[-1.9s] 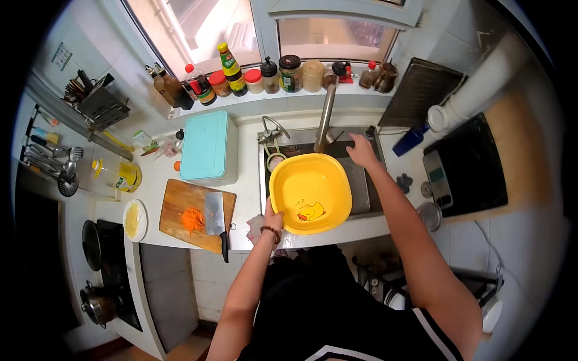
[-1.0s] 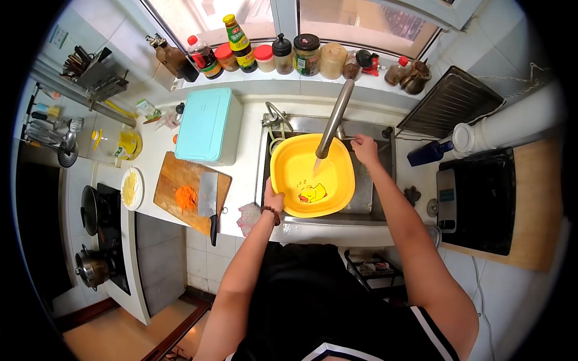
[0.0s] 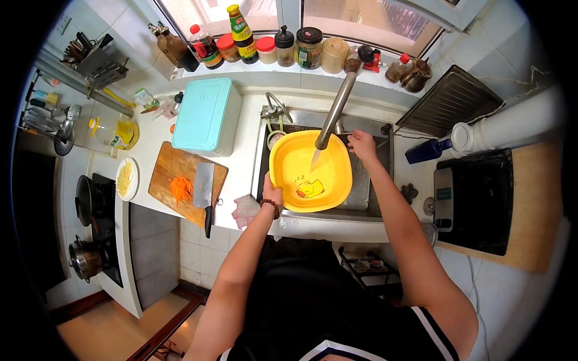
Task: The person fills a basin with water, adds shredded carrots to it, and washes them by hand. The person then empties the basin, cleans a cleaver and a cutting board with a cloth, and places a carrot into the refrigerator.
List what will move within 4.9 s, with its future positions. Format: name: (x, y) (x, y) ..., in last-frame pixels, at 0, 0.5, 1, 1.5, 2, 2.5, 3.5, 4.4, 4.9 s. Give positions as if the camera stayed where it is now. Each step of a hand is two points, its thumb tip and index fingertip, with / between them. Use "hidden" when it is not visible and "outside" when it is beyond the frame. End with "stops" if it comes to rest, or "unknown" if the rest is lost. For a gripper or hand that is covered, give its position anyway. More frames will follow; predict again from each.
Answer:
yellow plastic basin with duck print: (311, 171) (311, 172) (310, 173) (310, 174) (309, 176) (267, 185) (136, 185) (147, 154) (147, 159)
metal faucet lever: (344, 134) (344, 133) (343, 133) (342, 133) (346, 122) (336, 127) stops
left hand: (279, 187)/(274, 167) (280, 188)/(275, 168) (280, 191)/(274, 170) (279, 189)/(274, 171) (279, 192)/(274, 174) (242, 210)/(230, 189) (125, 201)/(121, 189) (133, 160)/(133, 150) (138, 162)/(138, 155)
right hand: (349, 133)/(354, 128) (348, 132)/(352, 127) (348, 129)/(351, 126) (348, 128)/(349, 126) (347, 119)/(349, 116) (311, 180)/(309, 174) (151, 189)/(151, 179) (159, 167)/(161, 161) (155, 173)/(159, 167)

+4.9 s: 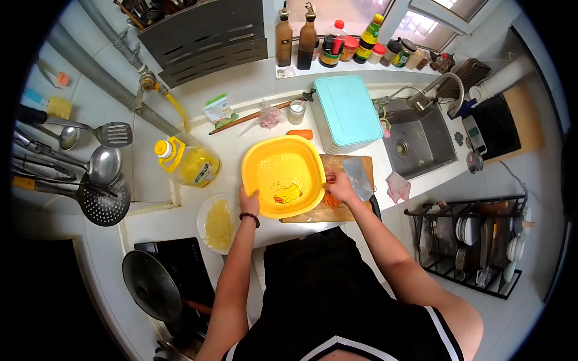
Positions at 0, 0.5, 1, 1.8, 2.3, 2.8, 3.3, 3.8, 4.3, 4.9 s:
cleaver with black handle: (360, 183) (360, 183) (357, 186) (351, 196) (348, 179) (288, 172) (291, 174) (290, 177) (371, 190) (375, 205)
shredded carrots: (331, 200) (331, 200) (331, 200) (337, 190) (345, 182) (271, 169) (263, 182) stops
left hand: (256, 189)/(249, 182) (286, 207)/(284, 205) (336, 205)/(321, 191) (352, 184)/(344, 173) (360, 173)/(356, 165) (276, 161)/(270, 156) (280, 171)/(280, 169) (280, 165)/(280, 163) (336, 213)/(335, 206) (350, 201)/(341, 189)
right hand: (323, 182)/(323, 174) (380, 195)/(385, 191) (373, 209)/(378, 207) (361, 221)/(365, 216) (360, 221)/(364, 216) (308, 206)/(311, 197) (309, 208)/(312, 201) (307, 209)/(310, 201) (371, 220)/(376, 219) (377, 231)/(382, 230)

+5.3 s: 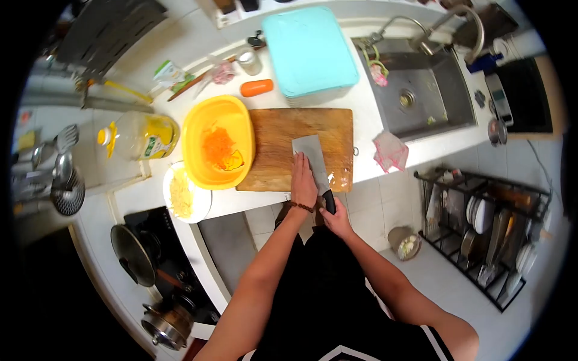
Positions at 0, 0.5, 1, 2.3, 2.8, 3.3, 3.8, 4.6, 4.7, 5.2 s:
yellow plastic basin with duck print: (219, 142) (219, 142) (218, 143) (257, 157) (240, 161) (255, 156) stops
cleaver with black handle: (313, 167) (243, 147) (287, 137) (308, 142) stops
shredded carrots: (218, 146) (218, 146) (218, 146) (218, 146) (254, 155) (259, 153) (273, 168) (263, 155) (266, 163) (265, 153)
left hand: (311, 170)/(305, 154) (218, 154)/(220, 139) (183, 153)/(173, 146) (232, 183)/(224, 182) (214, 184)/(203, 179) (249, 163)/(236, 146) (248, 159)/(241, 146) (250, 155)/(246, 148) (250, 162)/(247, 153) (253, 155)/(248, 151)
right hand: (321, 207)/(325, 204) (271, 198)/(277, 191) (308, 175)/(314, 175) (329, 137)/(331, 126) (250, 173)/(239, 156) (253, 155)/(244, 134) (259, 147)/(251, 138) (260, 154)/(255, 145) (267, 157)/(260, 153) (256, 161)/(251, 148)

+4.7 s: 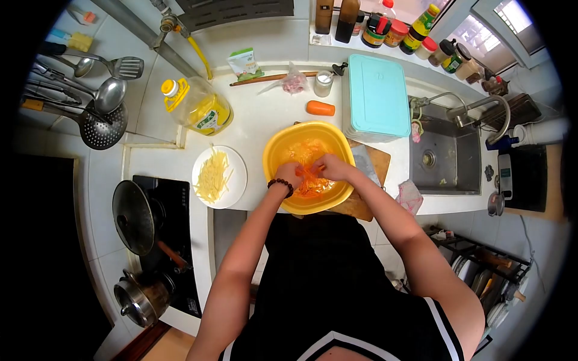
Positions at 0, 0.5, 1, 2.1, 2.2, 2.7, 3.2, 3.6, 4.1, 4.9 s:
left hand: (301, 171)/(299, 162) (303, 166)/(299, 160) (302, 183)/(298, 165) (303, 168)/(299, 155) (304, 175)/(300, 166) (302, 161)/(302, 151) (305, 172)/(304, 171) (304, 179)/(301, 172) (309, 191)/(303, 172) (300, 173)/(296, 164)
right hand: (319, 172)/(313, 166) (307, 171)/(305, 160) (309, 182)/(305, 165) (311, 165)/(309, 155) (314, 174)/(313, 167) (314, 163)/(313, 153) (306, 181)/(308, 174) (320, 180)/(311, 174) (321, 164)/(322, 154) (319, 170)/(319, 158)

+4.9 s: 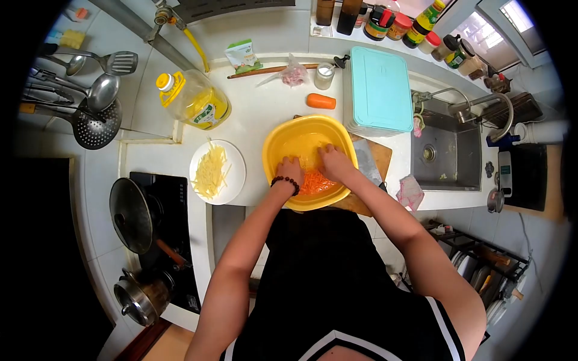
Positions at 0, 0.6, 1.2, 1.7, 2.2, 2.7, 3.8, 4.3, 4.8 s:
shredded carrots: (314, 181) (312, 175) (312, 171) (316, 177) (312, 177) (314, 176) (313, 181) (310, 179) (310, 170)
left hand: (301, 167)/(296, 159) (306, 165)/(303, 161) (306, 182)/(305, 182) (306, 168)/(304, 162) (299, 158)/(300, 155) (298, 152)/(295, 142) (303, 169)/(300, 166) (307, 167)/(303, 165) (297, 150)/(296, 144)
right hand: (320, 165)/(320, 152) (309, 168)/(309, 160) (320, 188)/(317, 187) (313, 163)/(312, 159) (311, 153)/(312, 149) (314, 148)/(314, 145) (321, 169)/(322, 164) (310, 173)/(312, 167) (313, 145)/(309, 137)

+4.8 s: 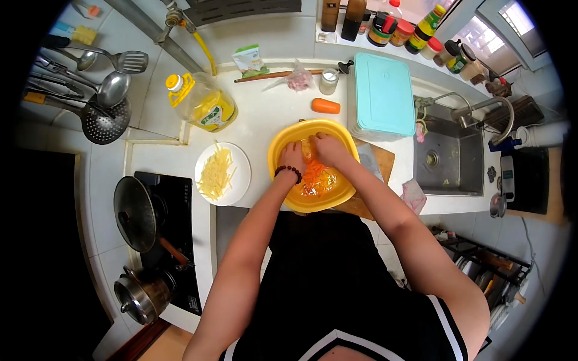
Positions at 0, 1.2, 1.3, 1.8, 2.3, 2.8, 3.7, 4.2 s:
left hand: (302, 153)/(300, 147) (311, 172)/(307, 175) (309, 170)/(306, 172) (306, 163)/(305, 165) (308, 168)/(311, 163) (307, 159)/(310, 149) (338, 192)/(343, 183) (426, 292)/(422, 293)
right hand: (317, 148)/(314, 140) (313, 177)/(312, 175) (311, 176)/(312, 172) (319, 171)/(316, 167) (328, 164)/(325, 159) (330, 164)/(327, 148) (348, 204)/(355, 189) (424, 297)/(436, 288)

